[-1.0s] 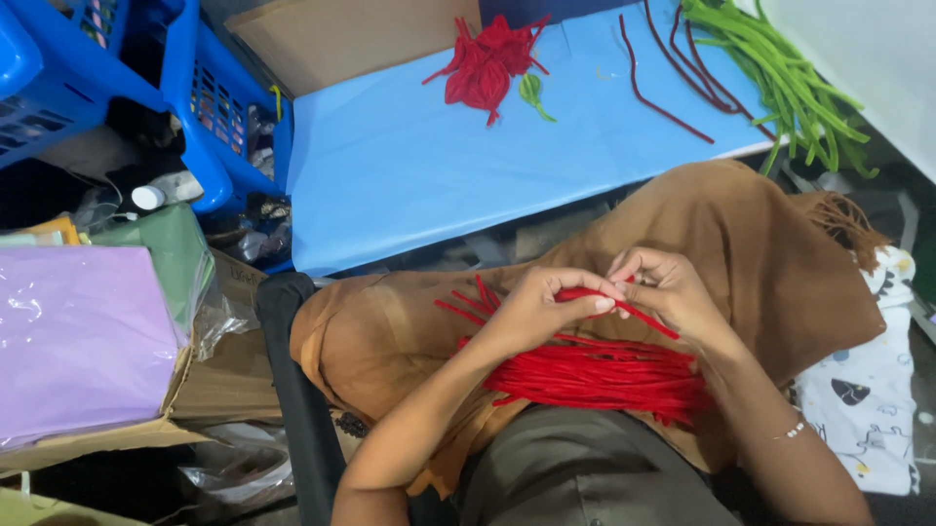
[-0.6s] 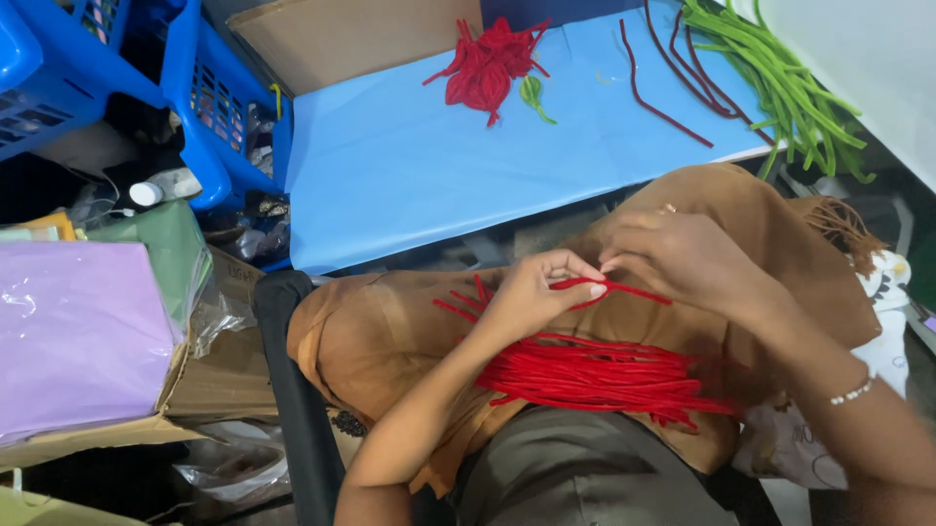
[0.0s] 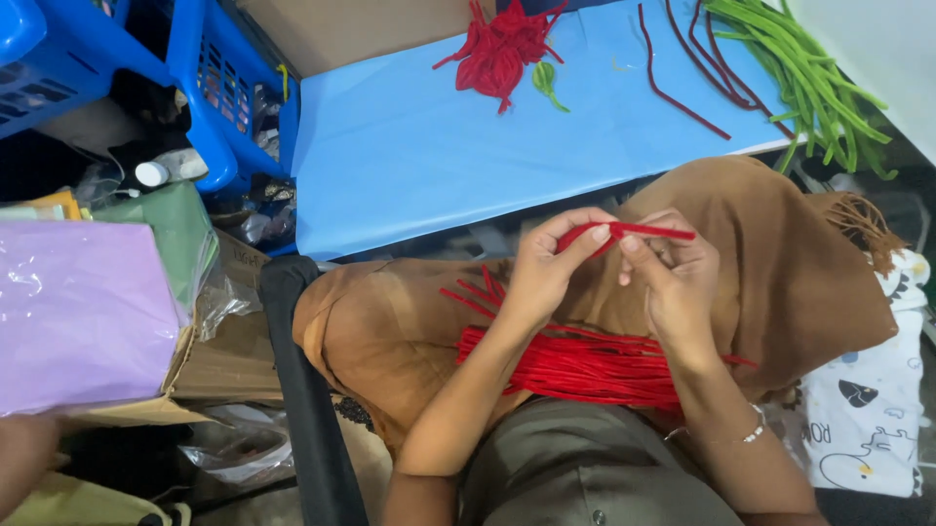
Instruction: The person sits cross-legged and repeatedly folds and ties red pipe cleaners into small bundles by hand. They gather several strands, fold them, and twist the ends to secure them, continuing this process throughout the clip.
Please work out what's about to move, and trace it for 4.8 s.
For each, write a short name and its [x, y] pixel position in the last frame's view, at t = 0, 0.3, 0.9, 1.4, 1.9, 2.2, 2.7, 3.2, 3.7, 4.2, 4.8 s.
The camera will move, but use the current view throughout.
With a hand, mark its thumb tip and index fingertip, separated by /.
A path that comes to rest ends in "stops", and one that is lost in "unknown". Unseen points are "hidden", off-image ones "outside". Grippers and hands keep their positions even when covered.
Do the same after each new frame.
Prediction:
red pipe cleaner petal: [597, 229] [601, 246] [598, 270] [592, 288] [562, 252] [571, 230] [612, 242] [597, 257] [591, 408] [589, 457] [602, 279]
left hand: [607, 228]/[612, 213] [615, 245]/[619, 233] [620, 286]/[625, 267] [618, 298]/[620, 287] [586, 251]/[584, 242] [587, 227]/[594, 213] [607, 237]/[614, 237] [613, 260]/[614, 251] [612, 404]/[630, 381] [601, 422]/[625, 425] [582, 300]/[583, 270]
right hand: [619, 234]/[627, 239] [620, 249]/[630, 249] [625, 270]/[628, 264] [622, 280]/[618, 280] [590, 230]/[595, 232] [604, 228]/[603, 224] [619, 256]/[622, 234] [627, 246]/[630, 253] [629, 404]/[624, 409] [595, 462]/[612, 468] [627, 263]/[624, 256]

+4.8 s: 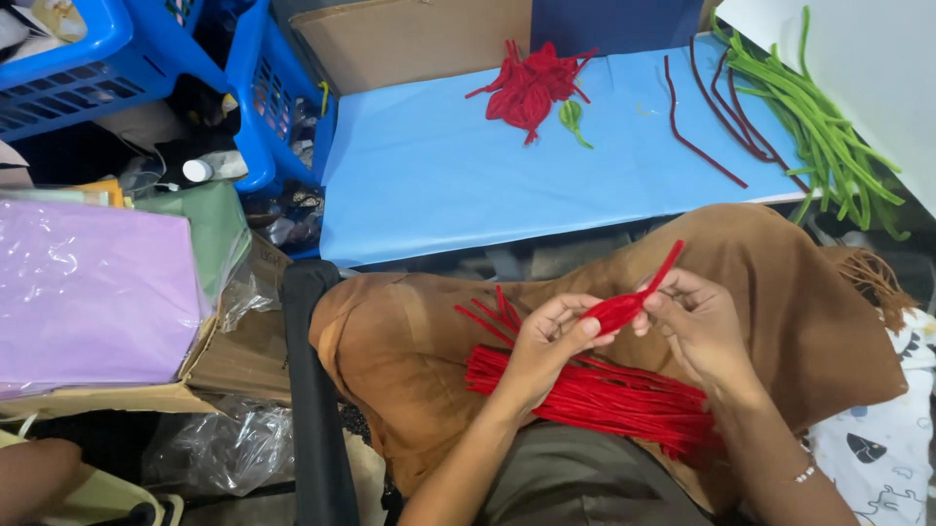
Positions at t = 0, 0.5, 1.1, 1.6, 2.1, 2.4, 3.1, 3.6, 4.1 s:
red pipe cleaner petal: [619, 310] [616, 322] [615, 304] [593, 284] [588, 266] [581, 263] [589, 261] [579, 250] [583, 254]
left hand: [599, 327]/[601, 300] [593, 321]/[586, 297] [598, 310]/[605, 293] [590, 306]/[587, 290] [583, 269]/[590, 229] [580, 258]/[585, 218] [588, 249]/[601, 217] [570, 241]/[581, 208] [587, 254]/[590, 219]
right hand: [644, 297]/[641, 290] [641, 308]/[639, 307] [602, 343]/[596, 335] [620, 297]/[623, 269] [599, 256]/[599, 241] [600, 245]/[594, 236] [607, 242]/[605, 229] [592, 241]/[591, 221] [601, 242]/[599, 225]

